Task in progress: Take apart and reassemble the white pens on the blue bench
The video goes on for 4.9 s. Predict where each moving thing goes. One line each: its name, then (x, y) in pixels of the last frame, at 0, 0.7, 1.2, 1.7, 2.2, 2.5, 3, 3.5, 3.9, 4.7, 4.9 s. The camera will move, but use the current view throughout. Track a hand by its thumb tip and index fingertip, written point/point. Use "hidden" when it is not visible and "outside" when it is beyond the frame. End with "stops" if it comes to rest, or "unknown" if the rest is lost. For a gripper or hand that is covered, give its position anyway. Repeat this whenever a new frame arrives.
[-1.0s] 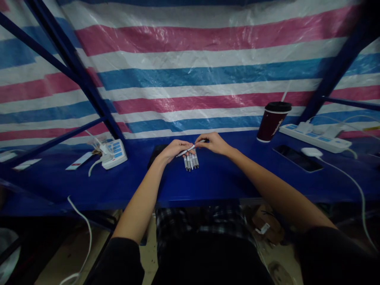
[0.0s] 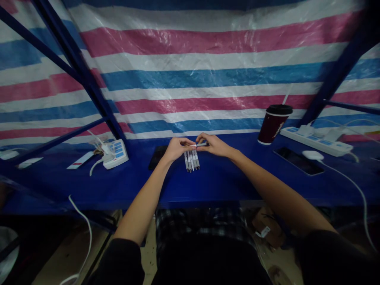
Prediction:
white pen: (196, 146) (194, 146) (190, 138) (191, 138) (178, 151) (183, 161) (185, 161) stops
white pen: (197, 159) (197, 159) (197, 159) (197, 159) (197, 159) (202, 157) (201, 140) (198, 143) (197, 142) (196, 144) (193, 143)
left hand: (197, 148)/(196, 145) (198, 147)/(196, 146) (191, 138)/(186, 123) (191, 138)/(186, 124) (181, 143)/(180, 140) (185, 150)/(185, 151) (200, 146)/(201, 133) (196, 144)/(197, 146) (196, 144)/(197, 144) (197, 144)/(198, 145) (194, 143)/(197, 144)
right hand: (196, 147)/(197, 147) (197, 147)/(199, 149) (193, 146)/(194, 148) (193, 144)/(195, 147) (192, 149)/(200, 154) (200, 154)/(209, 156) (199, 140)/(200, 144) (200, 144)/(200, 145) (198, 143)/(199, 138) (199, 144)/(198, 142) (202, 142)/(197, 140)

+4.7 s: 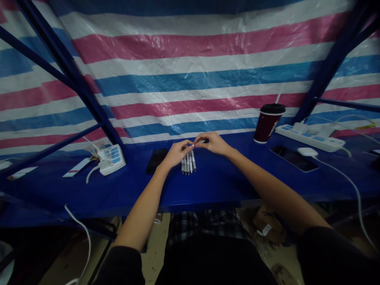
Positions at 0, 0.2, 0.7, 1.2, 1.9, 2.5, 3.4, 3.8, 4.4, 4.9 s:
white pen: (192, 146) (190, 146) (184, 145) (185, 143) (177, 139) (182, 144) (186, 149) stops
left hand: (193, 146)/(195, 148) (190, 145)/(194, 146) (186, 145)/(191, 144) (188, 144)/(190, 139) (184, 140)/(181, 137) (189, 146)/(188, 143) (194, 150)/(193, 149) stops
right hand: (196, 146)/(194, 145) (198, 144)/(194, 143) (205, 135)/(203, 135) (201, 138)/(202, 139) (208, 134)/(209, 134) (203, 137)/(205, 138) (195, 148)/(196, 148) (195, 147)/(197, 147) (202, 143)/(200, 141) (198, 148)/(196, 145)

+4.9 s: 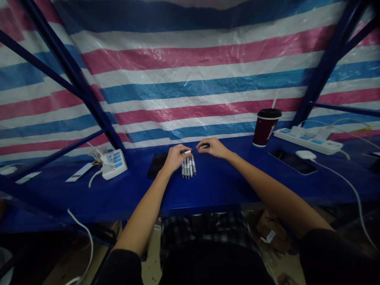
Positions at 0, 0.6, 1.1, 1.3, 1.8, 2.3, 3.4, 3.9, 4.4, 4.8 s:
white pen: (187, 152) (192, 152) (192, 151) (191, 152) (191, 151) (193, 153) (180, 150) (180, 165) (179, 170) (179, 170)
white pen: (194, 165) (194, 165) (194, 165) (194, 165) (194, 165) (194, 165) (194, 165) (201, 163) (198, 149) (195, 150)
left hand: (193, 154)/(193, 151) (195, 154)/(194, 144) (194, 153)/(194, 144) (193, 153)/(194, 145) (194, 152)/(194, 151) (195, 155)/(195, 154) (181, 143)/(179, 135) (183, 156)/(182, 155) (193, 149)/(191, 138) (194, 152)/(196, 150)
right hand: (198, 152)/(196, 149) (193, 151)/(197, 154) (194, 150)/(197, 154) (194, 150)/(197, 154) (195, 151)/(196, 153) (195, 153)/(199, 157) (190, 149)/(194, 158) (199, 159)/(209, 160) (198, 151)/(201, 153) (196, 147)/(202, 154)

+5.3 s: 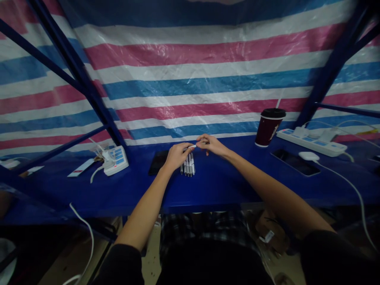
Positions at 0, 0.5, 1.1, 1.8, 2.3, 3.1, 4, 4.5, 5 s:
white pen: (195, 146) (194, 148) (187, 147) (188, 147) (181, 143) (180, 143) (181, 143) (184, 145) (188, 149)
left hand: (194, 148)/(196, 147) (194, 150)/(197, 148) (189, 149)/(194, 146) (190, 148)/(195, 144) (181, 138)/(181, 133) (181, 138)/(180, 134) (181, 138)/(182, 135) (188, 147)/(189, 142) (193, 150)/(196, 146)
right hand: (197, 147)/(198, 143) (197, 148)/(197, 144) (207, 144)/(204, 142) (200, 142)/(203, 144) (211, 132)/(213, 137) (210, 132)/(213, 137) (210, 133)/(213, 138) (205, 136)/(209, 140) (198, 145)/(200, 147)

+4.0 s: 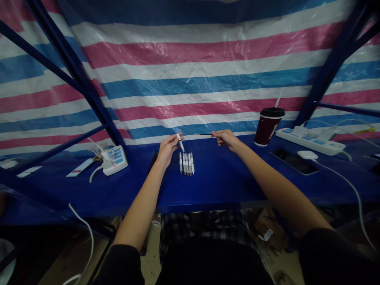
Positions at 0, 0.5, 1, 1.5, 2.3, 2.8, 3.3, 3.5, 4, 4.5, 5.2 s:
white pen: (180, 142) (183, 144) (188, 148) (189, 148) (187, 148) (192, 148) (192, 149) (192, 149) (192, 148) (193, 149) (190, 143)
left hand: (180, 138)/(182, 134) (187, 146)/(188, 141) (193, 149)/(195, 146) (194, 150)/(195, 147) (192, 149)/(193, 146) (194, 150)/(195, 143) (194, 151)/(195, 143) (194, 150)/(194, 144) (194, 150)/(196, 147) (194, 150)/(196, 150) (188, 141)/(183, 128)
right hand: (210, 132)/(212, 137) (205, 135)/(208, 140) (198, 144)/(200, 146) (197, 143)/(201, 147) (204, 145)/(202, 143) (195, 151)/(194, 149) (196, 147)/(197, 150) (196, 147)/(197, 152) (197, 147)/(198, 151) (196, 149)/(196, 150) (191, 150)/(193, 153)

